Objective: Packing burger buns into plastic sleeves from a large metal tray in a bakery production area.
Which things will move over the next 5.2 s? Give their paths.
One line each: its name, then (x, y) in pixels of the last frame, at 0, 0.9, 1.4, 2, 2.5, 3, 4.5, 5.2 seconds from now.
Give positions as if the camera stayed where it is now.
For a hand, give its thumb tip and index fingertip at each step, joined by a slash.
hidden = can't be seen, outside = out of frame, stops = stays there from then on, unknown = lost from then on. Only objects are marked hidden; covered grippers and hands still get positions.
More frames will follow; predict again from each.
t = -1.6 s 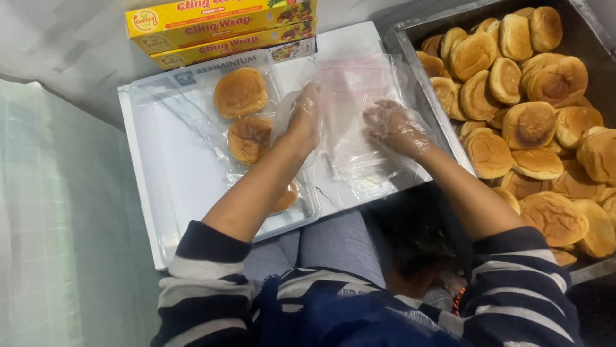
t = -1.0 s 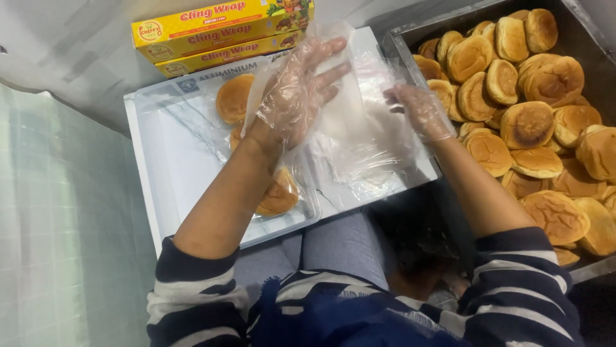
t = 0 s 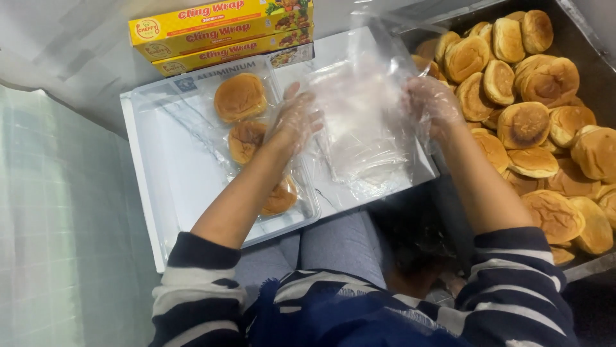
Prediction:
left hand: (311, 92)/(294, 83) (332, 118)/(325, 120) (330, 141)/(312, 140) (355, 141)/(346, 153) (307, 109)/(309, 120) (304, 80)/(303, 93) (317, 70)/(319, 58) (307, 116)/(312, 121)
right hand: (407, 87)/(412, 85) (398, 105)/(394, 105) (404, 112)/(410, 100) (402, 115)/(398, 115) (384, 138)/(388, 114) (384, 140)/(386, 114) (395, 83)/(374, 102) (380, 113)/(395, 85)

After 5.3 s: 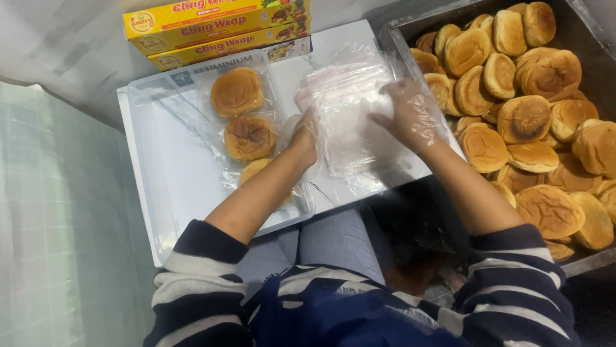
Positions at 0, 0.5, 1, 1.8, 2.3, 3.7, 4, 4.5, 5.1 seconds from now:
left hand: (306, 110)/(311, 115) (318, 108)/(320, 114) (324, 126)/(325, 126) (323, 128)/(324, 126) (293, 93)/(286, 99) (359, 168)/(356, 169) (354, 168)/(352, 165) (361, 161)/(355, 148) (334, 158)/(336, 157)
right hand: (371, 117)/(381, 92) (357, 141)/(354, 118) (355, 169)/(351, 118) (362, 177)/(351, 124) (360, 176)/(350, 125) (392, 118)/(396, 115) (396, 122)/(398, 114) (376, 198)/(377, 182) (364, 183)/(358, 154)

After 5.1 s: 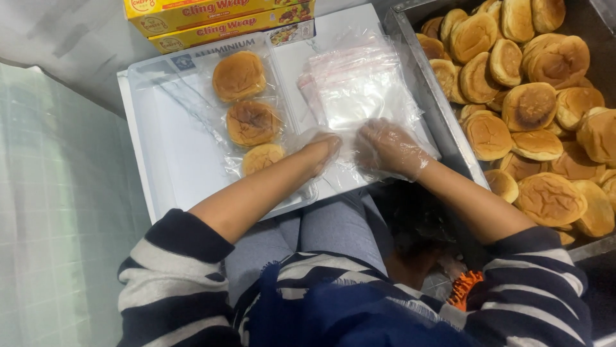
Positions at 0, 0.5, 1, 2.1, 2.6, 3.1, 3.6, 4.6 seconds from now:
stack of clear plastic sleeves with pink strips: (356, 98) (358, 97) (360, 103) (357, 102) (356, 102) (369, 100) stops
left hand: (337, 144)/(339, 144) (332, 140)/(328, 146) (288, 91)/(299, 113) (295, 95)/(309, 103) (277, 76)/(298, 82) (304, 18)/(347, 27) (319, 45)/(338, 69) (340, 83)/(333, 84)
right hand: (367, 169)/(361, 140) (363, 150)/(365, 138) (361, 153)/(360, 134) (375, 102)/(393, 73) (375, 117)/(386, 91) (421, 64)/(413, 57) (421, 50)/(422, 62) (353, 143)/(361, 143)

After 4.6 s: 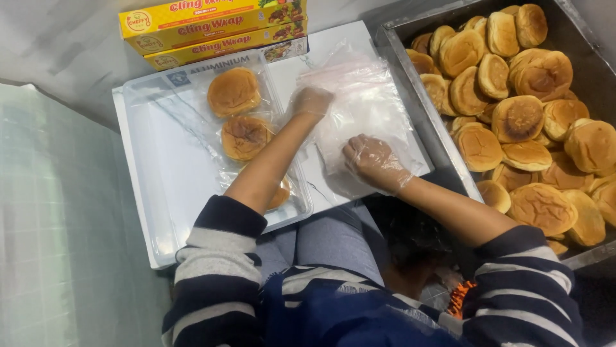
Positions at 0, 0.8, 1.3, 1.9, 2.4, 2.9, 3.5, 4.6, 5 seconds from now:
clear plastic sleeve: hidden hidden (368, 73) (394, 35) (372, 120) (372, 117) (359, 112) (351, 101) (349, 98)
left hand: (332, 98)/(325, 98) (326, 82)/(308, 79) (369, 170)/(364, 119) (370, 170)/(362, 125) (347, 112)/(340, 114) (344, 126)/(351, 129) (318, 112)/(323, 116) (309, 101)/(309, 107) (296, 95)/(304, 98)
right hand: (345, 157)/(353, 157) (338, 165)/(348, 158) (392, 39)/(392, 43) outside/(429, 15) (412, 102)/(410, 98) (392, 106)/(394, 71) (400, 80)/(408, 82) (387, 90)/(382, 89) (388, 84)/(393, 89)

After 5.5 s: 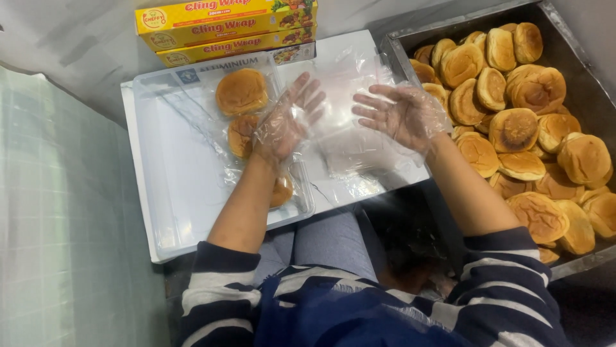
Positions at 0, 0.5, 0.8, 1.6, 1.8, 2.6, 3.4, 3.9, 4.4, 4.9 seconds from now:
clear plastic sleeve: (348, 111) (346, 132) (350, 140) (340, 140) (342, 135) (334, 133) stops
golden burger bun: (436, 98) (436, 98) (436, 98) (436, 98) (436, 98) (442, 106) (477, 69) (458, 96) (453, 102) (464, 74)
left hand: (293, 86)/(308, 74) (304, 95)/(328, 84) (312, 100)/(330, 94) (291, 98)/(307, 101) (291, 99)/(304, 104) (286, 99)/(301, 104) (291, 99)/(302, 104) stops
right hand: (388, 94)/(371, 94) (372, 111)/(340, 114) (371, 115)/(332, 127) (372, 112)/(342, 104) (374, 106)/(353, 99) (435, 94)/(438, 94) (476, 82)/(484, 74) (474, 85)/(493, 79) (441, 93)/(462, 86) (457, 94)/(477, 81)

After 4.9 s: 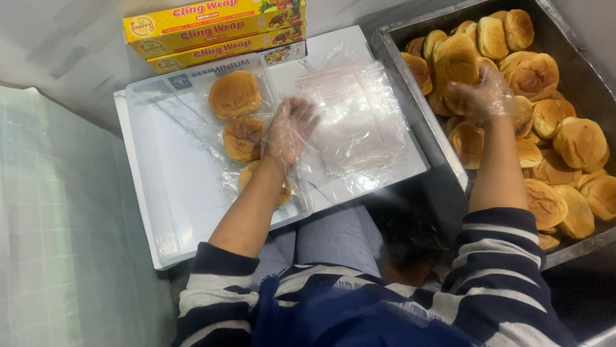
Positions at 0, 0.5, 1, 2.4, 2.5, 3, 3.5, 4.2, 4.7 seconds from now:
clear plastic sleeve: (332, 128) (330, 129) (331, 130) (332, 130) (333, 130) (331, 130) (333, 131) (343, 133) (344, 139)
golden burger bun: (455, 64) (448, 83) (448, 98) (440, 83) (441, 79) (441, 96) (455, 81) (357, 112) (333, 129)
left hand: (288, 99)/(298, 103) (287, 100)/(297, 104) (286, 100)/(298, 104) (285, 100)/(299, 105) (285, 100)/(300, 104) (287, 101)/(298, 103) (287, 101)/(299, 104) (279, 95)/(298, 85) (303, 105)/(320, 102)
right hand: (449, 85)/(469, 70) (447, 76)/(467, 77) (435, 90)/(444, 97) (457, 54)/(463, 75) (425, 81)/(447, 75) (436, 78)/(446, 77) (458, 73)/(470, 67) (376, 102)/(373, 93) (361, 125)/(356, 119)

